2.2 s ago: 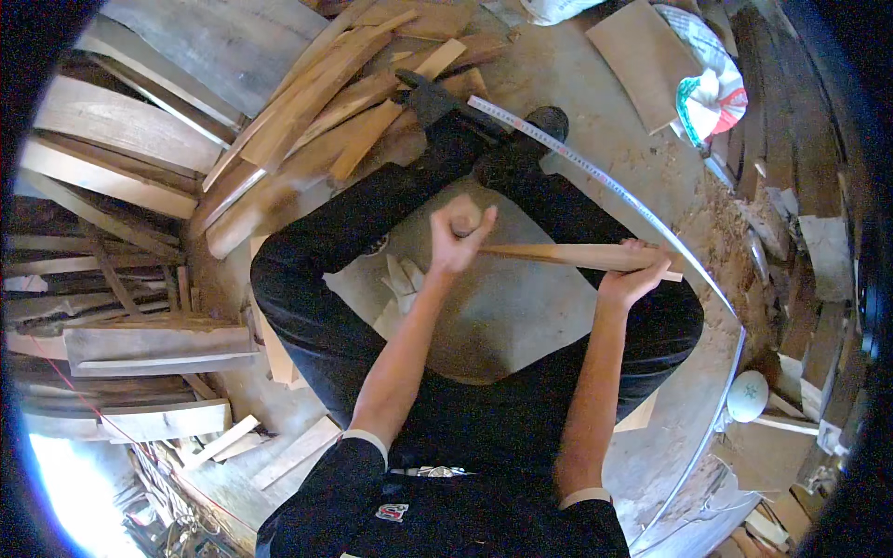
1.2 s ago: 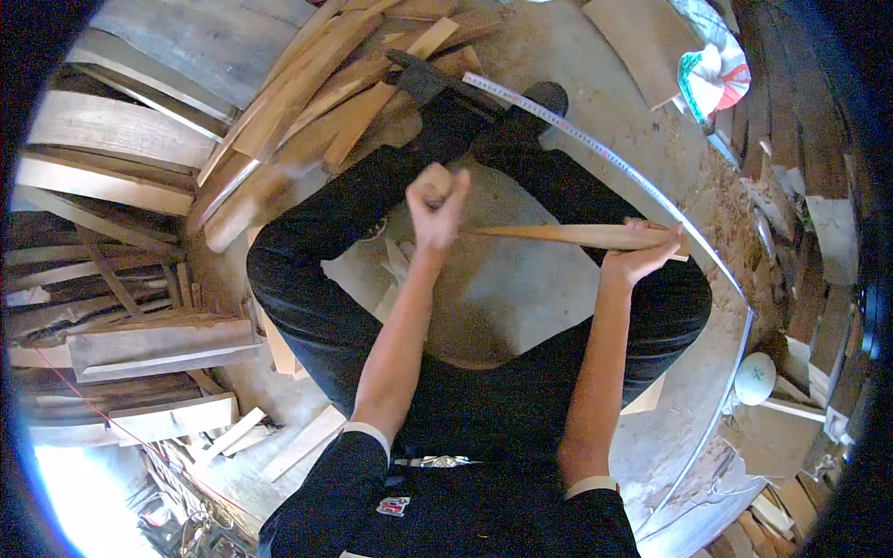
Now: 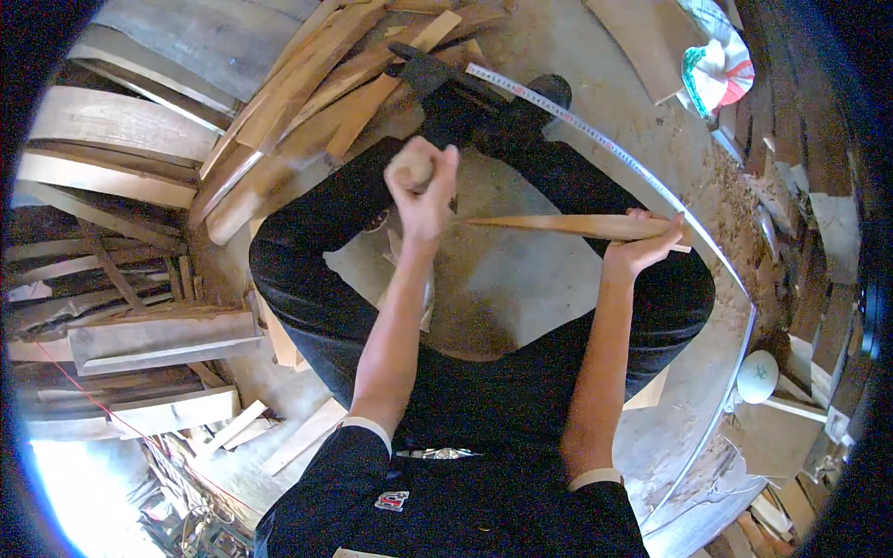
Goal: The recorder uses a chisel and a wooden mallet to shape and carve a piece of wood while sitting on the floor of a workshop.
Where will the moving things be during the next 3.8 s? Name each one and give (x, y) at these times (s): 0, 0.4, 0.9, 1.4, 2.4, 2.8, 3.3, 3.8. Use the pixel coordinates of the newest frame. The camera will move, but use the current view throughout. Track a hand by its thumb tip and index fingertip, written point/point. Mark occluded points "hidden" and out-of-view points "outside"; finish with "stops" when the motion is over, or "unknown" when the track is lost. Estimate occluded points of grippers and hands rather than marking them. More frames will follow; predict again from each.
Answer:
chisel with wooden handle: (420, 179) (417, 176) (434, 177) (446, 185) (391, 178) (417, 179) (412, 179) (408, 184)
left hand: (452, 154)/(441, 168) (449, 148)/(437, 169) (462, 154)/(447, 174) (473, 172)/(449, 191) (415, 150)/(405, 169) (446, 156)/(431, 180) stops
right hand: (683, 220)/(658, 222) (684, 222)/(658, 224) (683, 220)/(656, 224) (681, 220)/(653, 221) (694, 213)/(686, 203) (692, 216)/(691, 224) (685, 218)/(684, 227) (681, 218)/(682, 227)

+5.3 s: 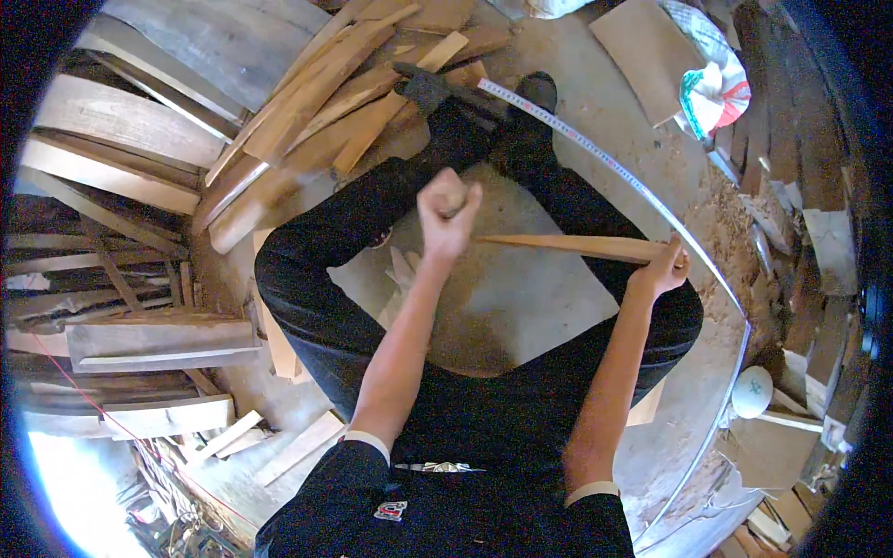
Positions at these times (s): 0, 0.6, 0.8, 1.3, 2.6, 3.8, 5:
chisel with wooden handle: (446, 204) (461, 202) (454, 199) (452, 204) (452, 205) (428, 205) (459, 203)
left hand: (467, 183)/(455, 200) (489, 191)/(468, 208) (493, 183)/(471, 200) (475, 189)/(457, 204) (476, 193)/(461, 200) (458, 187)/(442, 197) (485, 189)/(469, 201)
right hand: (679, 234)/(677, 247) (680, 239)/(679, 251) (685, 238)/(682, 251) (679, 241)/(678, 253) (654, 257)/(646, 253) (675, 276)/(652, 266) (685, 272)/(666, 265)

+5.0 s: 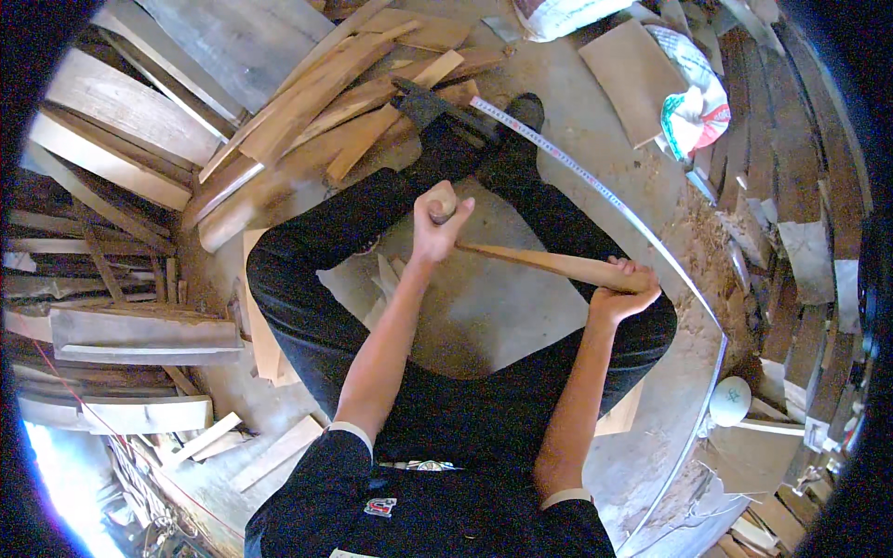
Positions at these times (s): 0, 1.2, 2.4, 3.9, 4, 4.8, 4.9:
chisel with wooden handle: (442, 212) (437, 205) (512, 250) (474, 232) (481, 234) (444, 188) (435, 198)
tapered wooden stick: (558, 264) (553, 263) (576, 269) (571, 269) (573, 268) (558, 264) (554, 262)
left hand: (467, 199)/(451, 210) (463, 200)/(441, 187) (549, 262)/(534, 247) (510, 225)/(489, 229) (512, 228)/(492, 232) (469, 195)/(450, 173) (464, 200)/(450, 182)

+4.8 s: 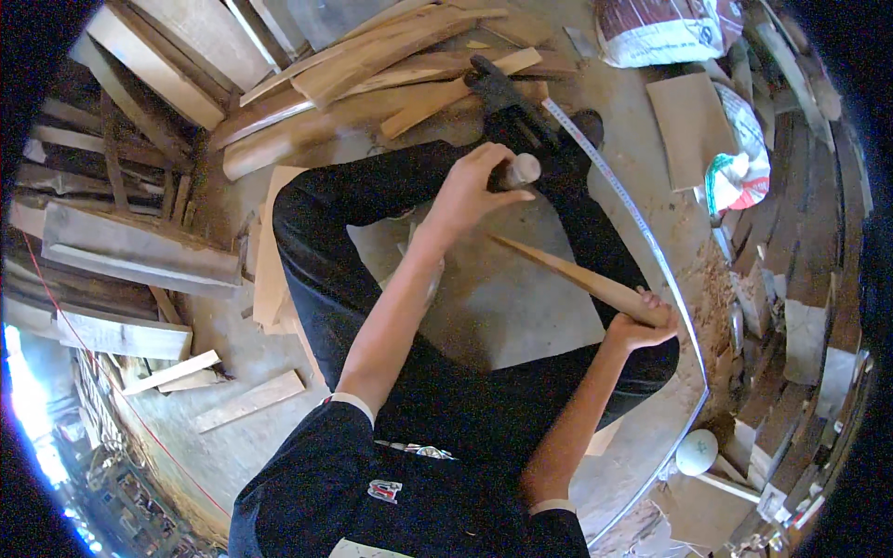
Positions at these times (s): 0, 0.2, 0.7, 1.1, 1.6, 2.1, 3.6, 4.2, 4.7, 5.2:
chisel with wooden handle: (505, 174) (492, 182) (548, 263) (543, 247) (536, 246) (513, 236) outside (165, 551) (175, 538) (185, 528)
tapered wooden stick: (583, 278) (580, 274) (613, 295) (602, 287) (602, 285) (589, 278) (515, 249) (627, 248) (754, 305) (724, 256)
left hand: (527, 188)/(514, 162) (520, 191)/(512, 171) (588, 278)/(577, 267) (583, 258)/(574, 249) (567, 251)/(558, 242) (553, 236)/(541, 230) outside outside (130, 547)/(142, 539) (118, 527)/(132, 511)
right hand: (676, 318)/(661, 308) (675, 317)/(660, 305) (675, 317)/(663, 305) (678, 323)/(664, 303) (677, 320)/(664, 308) (680, 316)/(665, 298) (532, 255)/(507, 239) (591, 319)/(594, 277) (713, 290)/(694, 298) (760, 257)/(705, 240)

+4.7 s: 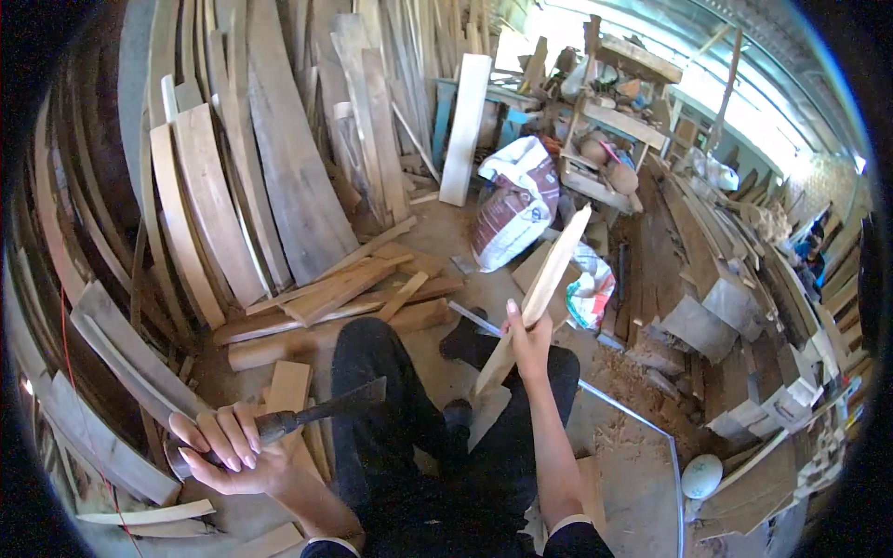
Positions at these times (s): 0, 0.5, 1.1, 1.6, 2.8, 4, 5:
chisel with wooden handle: (268, 425) (299, 398) (293, 356) (299, 374) (402, 404) hidden (306, 441)
tapered wooden stick: (534, 300) (521, 301) (458, 309) (438, 328) (398, 373) (376, 407) (373, 425)
left hand: (176, 451)/(201, 450) (203, 410)/(238, 401) (308, 358)/(261, 337) (313, 374)/(242, 345) (462, 466)/(443, 435) (297, 424)/(279, 412) (326, 446)/(319, 432)
right hand: (508, 304)/(512, 317) (533, 288)/(513, 302) (457, 317)/(448, 325) (438, 318)/(432, 332) (364, 355)/(372, 375) (314, 423)/(317, 421) (387, 417)/(382, 397)

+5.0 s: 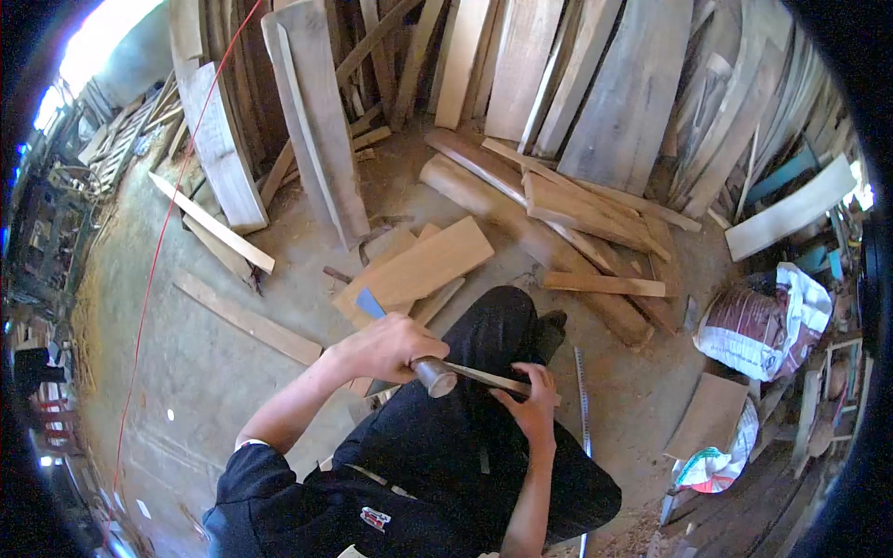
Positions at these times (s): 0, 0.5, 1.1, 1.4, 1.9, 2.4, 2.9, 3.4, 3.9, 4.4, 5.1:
chisel with wooden handle: (405, 349) (351, 292) (301, 298) (298, 267) (352, 255) (358, 251) (359, 251) (349, 251) (350, 252) (335, 252) (350, 257)
tapered wooden stick: (481, 377) (514, 317) (479, 282) (477, 283) (481, 295) (477, 296) (483, 291) (476, 287) stops
left hand: (418, 373)/(426, 358) (377, 293)/(376, 271) (334, 288)/(325, 294) (328, 260)/(317, 268) (380, 249)/(370, 259) (381, 242)/(372, 253) (379, 243)/(368, 253) (377, 242)/(364, 252) (380, 244)/(365, 255) (362, 240)/(349, 252) (374, 248)/(361, 257)
right hand: (500, 387)/(518, 365) (546, 355)/(558, 343) (515, 292)/(514, 279) (511, 291)/(511, 280) (518, 290)/(515, 287) (518, 296)/(516, 286) (516, 289)/(514, 283) stops

